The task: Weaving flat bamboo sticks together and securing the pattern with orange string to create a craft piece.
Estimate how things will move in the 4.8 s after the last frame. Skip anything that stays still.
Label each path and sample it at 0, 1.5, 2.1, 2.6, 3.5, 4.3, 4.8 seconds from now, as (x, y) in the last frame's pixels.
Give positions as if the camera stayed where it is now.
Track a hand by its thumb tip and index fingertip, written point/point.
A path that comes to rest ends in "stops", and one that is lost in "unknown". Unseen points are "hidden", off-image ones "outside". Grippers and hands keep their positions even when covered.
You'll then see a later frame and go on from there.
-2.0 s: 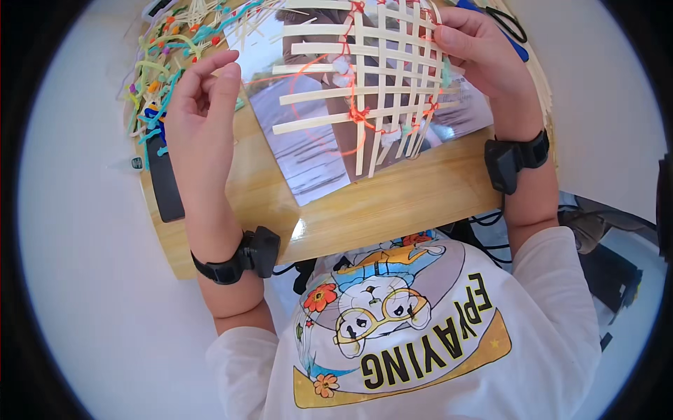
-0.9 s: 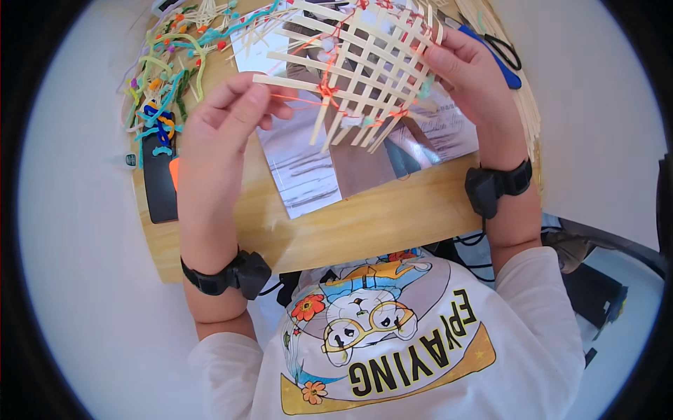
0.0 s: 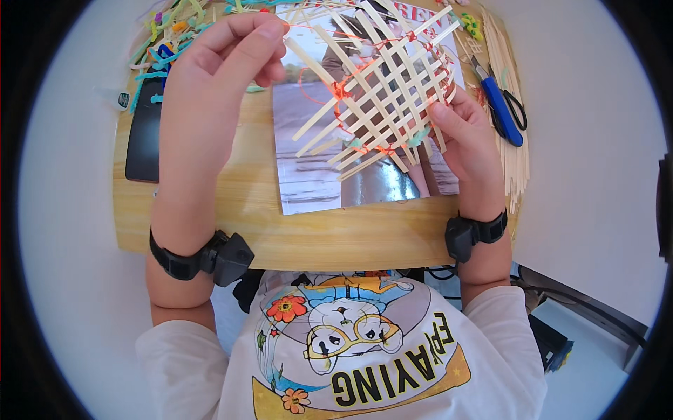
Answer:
woven bamboo lattice: (392, 92) (387, 89) (391, 83) (403, 75) (397, 78) (384, 94) (389, 81)
orange string: (310, 26) (318, 65) (327, 62) (336, 41) (310, 39) (283, 34) (319, 67)
left hand: (268, 29)/(280, 31) (301, 48)/(311, 54) (300, 58)/(305, 51) (307, 67)/(311, 44) (269, 45)/(271, 19) (197, 31)/outside (344, 146)/(362, 73)
right hand: (434, 107)/(417, 79) (429, 105)/(415, 77) (436, 102)/(421, 75) (452, 93)/(430, 69) (450, 97)/(429, 73) (431, 105)/(415, 82) (420, 100)/(407, 75)

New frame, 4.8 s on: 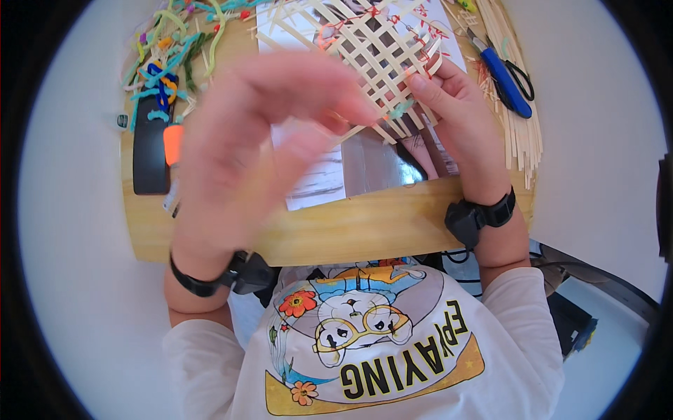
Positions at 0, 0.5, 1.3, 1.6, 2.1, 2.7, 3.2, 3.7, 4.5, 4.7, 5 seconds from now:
woven bamboo lattice: (376, 63) (380, 74) (359, 110) (372, 101) (368, 110) (394, 113) (410, 121) (410, 121) (402, 123) (392, 119) (388, 119)
orange string: (293, 62) (336, 95) (322, 94) (337, 87) (323, 62) (322, 88) (358, 128) (356, 145) (381, 154) (386, 156) (383, 171)
left hand: (316, 139)/(330, 61) (192, 62)/(207, 16) (280, 59)/(282, 64) (271, 51)/(276, 28) (282, 60)/(296, 60) (295, 59)/(300, 64) (346, 123)/(341, 117) (323, 103)/(313, 103) (357, 157)/(370, 147) stops
right hand: (412, 79)/(397, 55) (429, 79)/(398, 53) (415, 105)/(381, 80) (426, 101)/(391, 72) (422, 105)/(385, 77) (448, 119)/(445, 120) (423, 141)/(413, 121) (391, 176)/(388, 171) (388, 214)/(386, 203) (395, 220)/(389, 207) (395, 244)/(387, 228)

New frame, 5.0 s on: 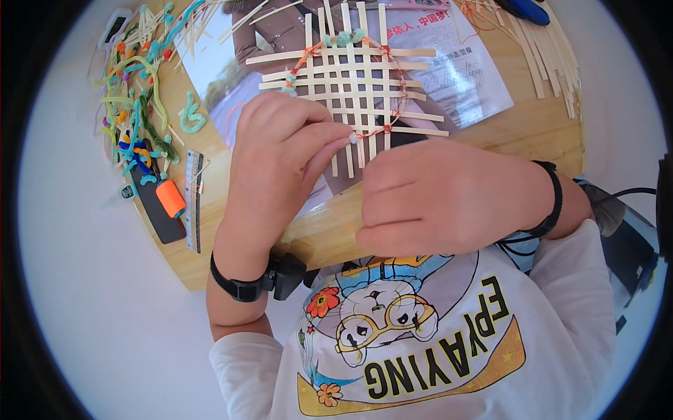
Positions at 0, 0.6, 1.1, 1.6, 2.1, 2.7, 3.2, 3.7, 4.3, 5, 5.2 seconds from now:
woven bamboo lattice: (348, 89) (341, 84) (341, 84) (341, 84) (341, 84) (317, 56) (242, 34) (258, 57) (264, 65) stops
orange string: (363, 157) (359, 195) (358, 193) (358, 189) (361, 186) (364, 173) (470, 140) (509, 107) (540, 157) (525, 161) (528, 182)
left hand: (337, 143)/(339, 132) (307, 123)/(303, 103) (263, 103)/(268, 80) (282, 115)/(283, 82) (285, 118)/(286, 82) (318, 109)/(315, 97) (249, 86)/(241, 73) (283, 92)/(276, 81) (261, 89)/(255, 76) (293, 112)/(281, 94) (288, 100)/(283, 89)
right hand: (400, 242)/(381, 231) (393, 261)/(379, 254) (393, 256)/(378, 249) (390, 250)/(374, 241) (394, 251)/(379, 246) (409, 279)/(399, 276) (592, 404)/(581, 411) unknown

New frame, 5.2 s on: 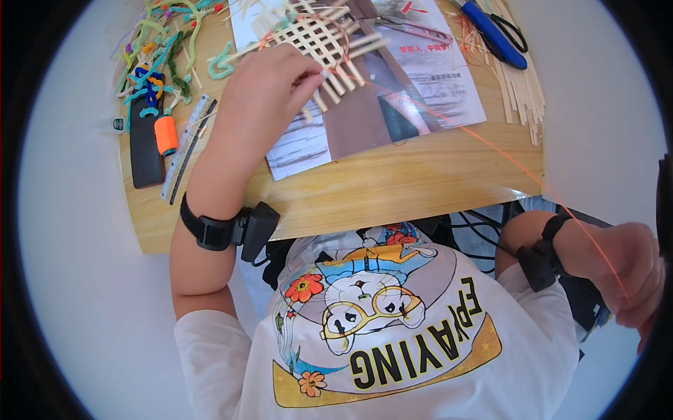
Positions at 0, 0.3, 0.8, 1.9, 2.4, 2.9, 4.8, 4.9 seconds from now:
woven bamboo lattice: (310, 44) outside (318, 27) (334, 68) (323, 60) (329, 49) (337, 64) (337, 64)
orange string: (500, 152) (445, 158) (349, 85) outside (476, 21) (515, 40) (330, 44) (330, 44)
left hand: (316, 75)/(314, 66) (280, 34)/(286, 23) (249, 39)/(276, 34) (284, 42)/(296, 31) (279, 42)/(285, 34) (277, 42)/(278, 27) (317, 62)/(312, 39) (317, 62)/(312, 37)

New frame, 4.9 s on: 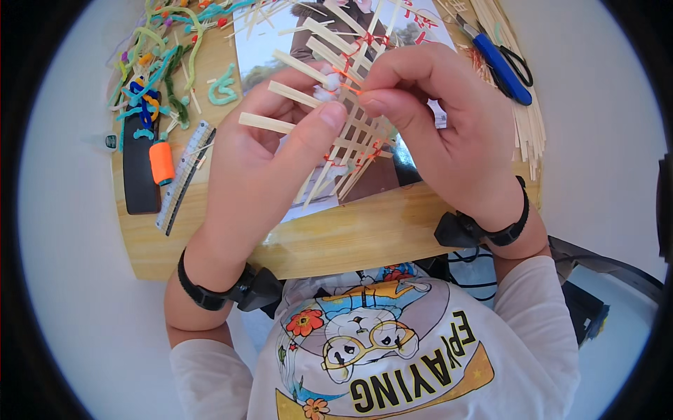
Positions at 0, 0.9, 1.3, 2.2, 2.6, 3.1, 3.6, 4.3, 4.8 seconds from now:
woven bamboo lattice: (355, 110) (361, 105) (367, 114) (364, 75) (344, 117) (341, 135) (339, 136) (350, 86) (366, 92)
orange string: (352, 89) (358, 84) (355, 84) (362, 98) (349, 138) (379, 129) (370, 124) (399, 101) (374, 90)
left hand: (336, 109)/(329, 74) (348, 120)/(331, 71) (355, 128)/(340, 76) (286, 161)/(333, 84) (313, 151)/(324, 124) (319, 150)/(331, 129) (332, 128)/(335, 117) (340, 135)/(336, 85) (327, 113)/(325, 81)
right hand: (367, 97)/(372, 83) (372, 103)/(378, 94) (368, 101)/(373, 91) (381, 99)/(384, 72) (363, 133)/(362, 103) (366, 128)/(344, 82) (368, 115)/(348, 60) (381, 121)/(353, 60) (408, 104)/(398, 67)

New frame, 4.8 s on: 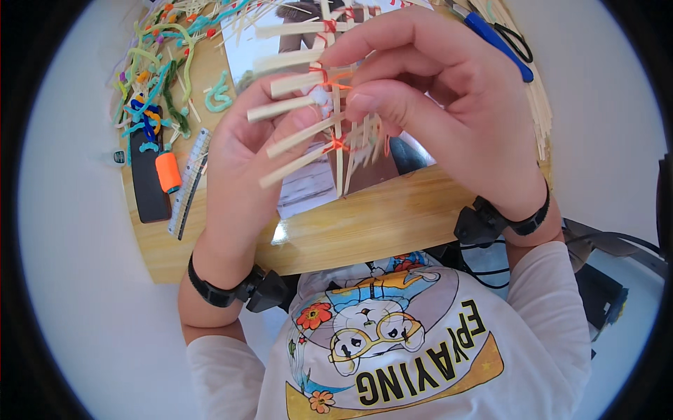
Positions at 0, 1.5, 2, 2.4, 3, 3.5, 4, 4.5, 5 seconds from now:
woven bamboo lattice: (347, 84) (342, 74) (338, 74) (344, 80) (334, 101) (340, 100) (353, 112) (344, 96) (347, 96)
orange string: (342, 82) (336, 77) (331, 80) (339, 78) (499, 96) (483, 84) (460, 82) (338, 72) (343, 80)
left hand: (308, 110)/(308, 79) (313, 125)/(301, 75) (308, 111)/(303, 75) (258, 62)/(297, 59) (284, 73)/(282, 65) (288, 73)/(289, 60) (313, 100)/(305, 68) (309, 106)/(296, 66) (323, 109)/(302, 66)
right hand: (380, 90)/(362, 55) (367, 94)/(356, 82) (360, 79)/(346, 66) (348, 62)/(339, 64) (629, 128)/(620, 110) (625, 131)/(620, 120) (587, 67)/(583, 52) (391, 75)/(375, 68) (375, 93)/(365, 83)

